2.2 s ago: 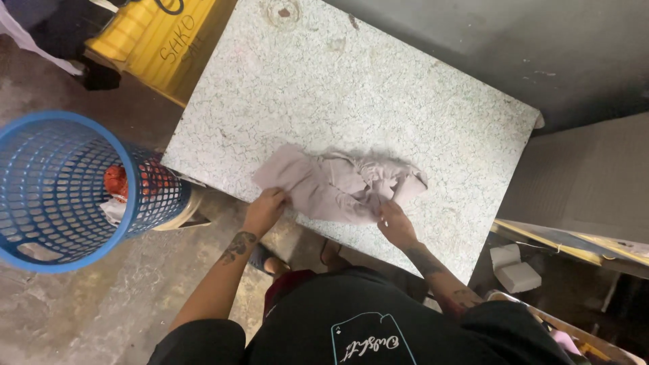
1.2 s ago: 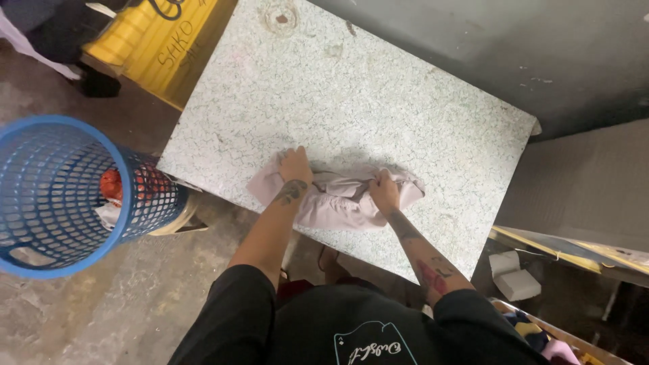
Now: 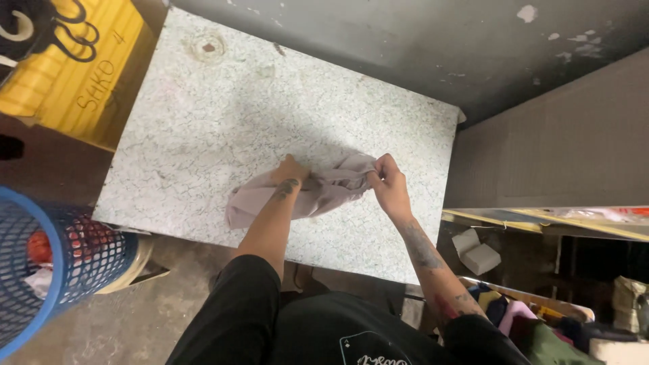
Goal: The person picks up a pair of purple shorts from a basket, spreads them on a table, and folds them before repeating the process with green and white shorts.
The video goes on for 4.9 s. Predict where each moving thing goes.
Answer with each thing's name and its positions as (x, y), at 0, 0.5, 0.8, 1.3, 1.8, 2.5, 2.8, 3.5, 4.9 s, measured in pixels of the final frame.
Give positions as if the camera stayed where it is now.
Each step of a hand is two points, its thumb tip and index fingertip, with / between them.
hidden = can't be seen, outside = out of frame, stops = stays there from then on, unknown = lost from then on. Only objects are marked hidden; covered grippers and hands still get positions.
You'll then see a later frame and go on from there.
mauve purple shorts: (316, 193) (310, 188) (303, 184) (294, 194) (301, 185) (307, 230) (307, 230) (290, 247) (278, 193)
left hand: (307, 163)/(293, 159) (246, 143)/(248, 136) (223, 152)/(234, 146) (202, 179)/(185, 175) (191, 149)/(171, 146) (330, 202)/(325, 170) (311, 194)/(327, 171) (290, 200)/(303, 181) (218, 199)/(208, 176)
right hand: (373, 172)/(378, 173) (410, 167)/(408, 154) (375, 159)/(361, 155) (398, 166)/(392, 165) (419, 147)/(427, 132) (358, 162)/(328, 154) (377, 168)/(362, 149) (322, 234)/(326, 214) (263, 140)/(258, 132)

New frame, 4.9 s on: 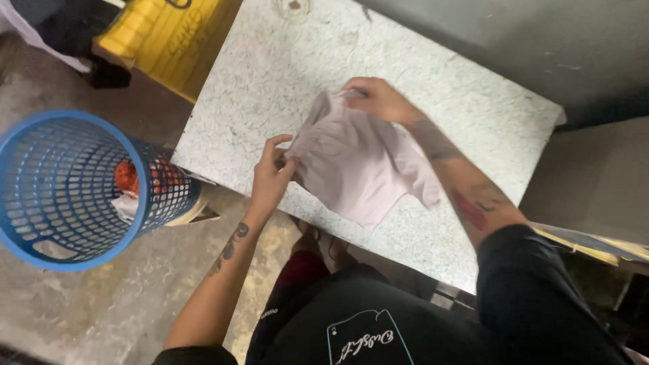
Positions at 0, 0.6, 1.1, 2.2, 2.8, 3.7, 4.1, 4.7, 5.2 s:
mauve purple shorts: (355, 162) (340, 154) (347, 154) (385, 173) (390, 197) (476, 278) outside outside outside
left hand: (297, 161)/(291, 137) (284, 136)/(275, 120) (297, 139)/(285, 128) (395, 194)/(388, 182) (414, 188)/(429, 167) (504, 247)/(499, 242) outside outside outside
right hand: (347, 104)/(342, 95) (398, 125)/(404, 115) (394, 125)/(404, 121) (437, 206)/(433, 203) (387, 215)/(403, 226) (511, 314)/(508, 305) outside outside outside

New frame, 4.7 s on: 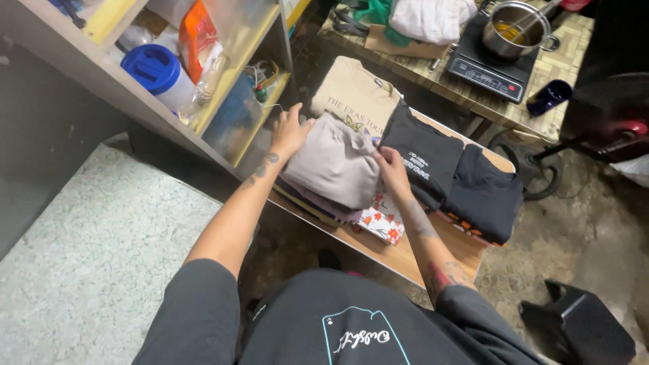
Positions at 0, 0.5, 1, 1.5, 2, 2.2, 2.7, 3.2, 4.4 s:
left hand: (316, 123)/(303, 110) (275, 160)/(269, 146) (177, 290)/(175, 273) outside outside outside outside outside outside
right hand: (377, 152)/(376, 150) (353, 172)/(354, 161) (241, 242)/(234, 233) outside outside outside outside outside outside

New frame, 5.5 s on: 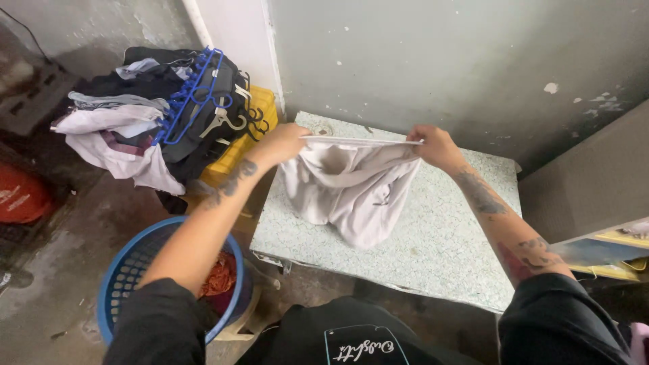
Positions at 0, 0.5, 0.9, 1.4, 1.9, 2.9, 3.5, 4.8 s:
off-white drawstring shorts: (350, 188) (334, 164) (327, 191) (345, 142) (333, 178) (316, 170) (334, 138) (305, 166)
left hand: (305, 138)/(310, 135) (266, 136)/(282, 122) (262, 129)/(263, 130) (270, 118)/(256, 102) (318, 85)/(310, 77) (325, 112)/(333, 92) (307, 117)/(321, 95) (332, 132)/(319, 107)
right hand: (414, 146)/(410, 139) (421, 137)/(412, 124) (424, 133)/(425, 137) (440, 124)/(452, 125) (384, 105)/(385, 104) (351, 156)/(351, 128) (357, 126)/(370, 111) (370, 132)/(375, 102)

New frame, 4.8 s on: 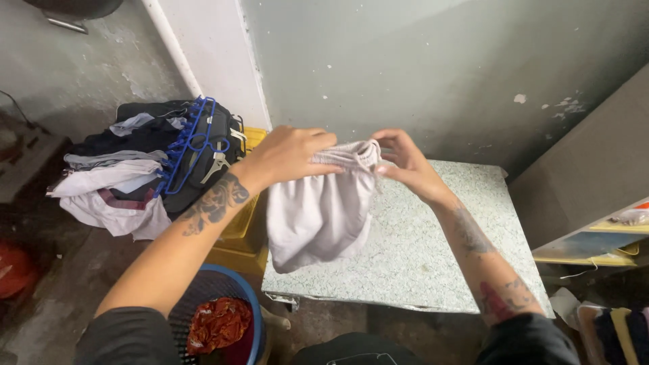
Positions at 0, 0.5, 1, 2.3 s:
off-white drawstring shorts: (319, 208) (306, 194) (324, 191) (374, 243)
left hand: (339, 172)/(324, 150) (317, 149)/(299, 127) (300, 142)/(281, 125) (377, 256)/(376, 247)
right hand: (374, 168)/(374, 139) (373, 204)/(346, 209) (401, 203)/(389, 186) (418, 225)/(424, 221)

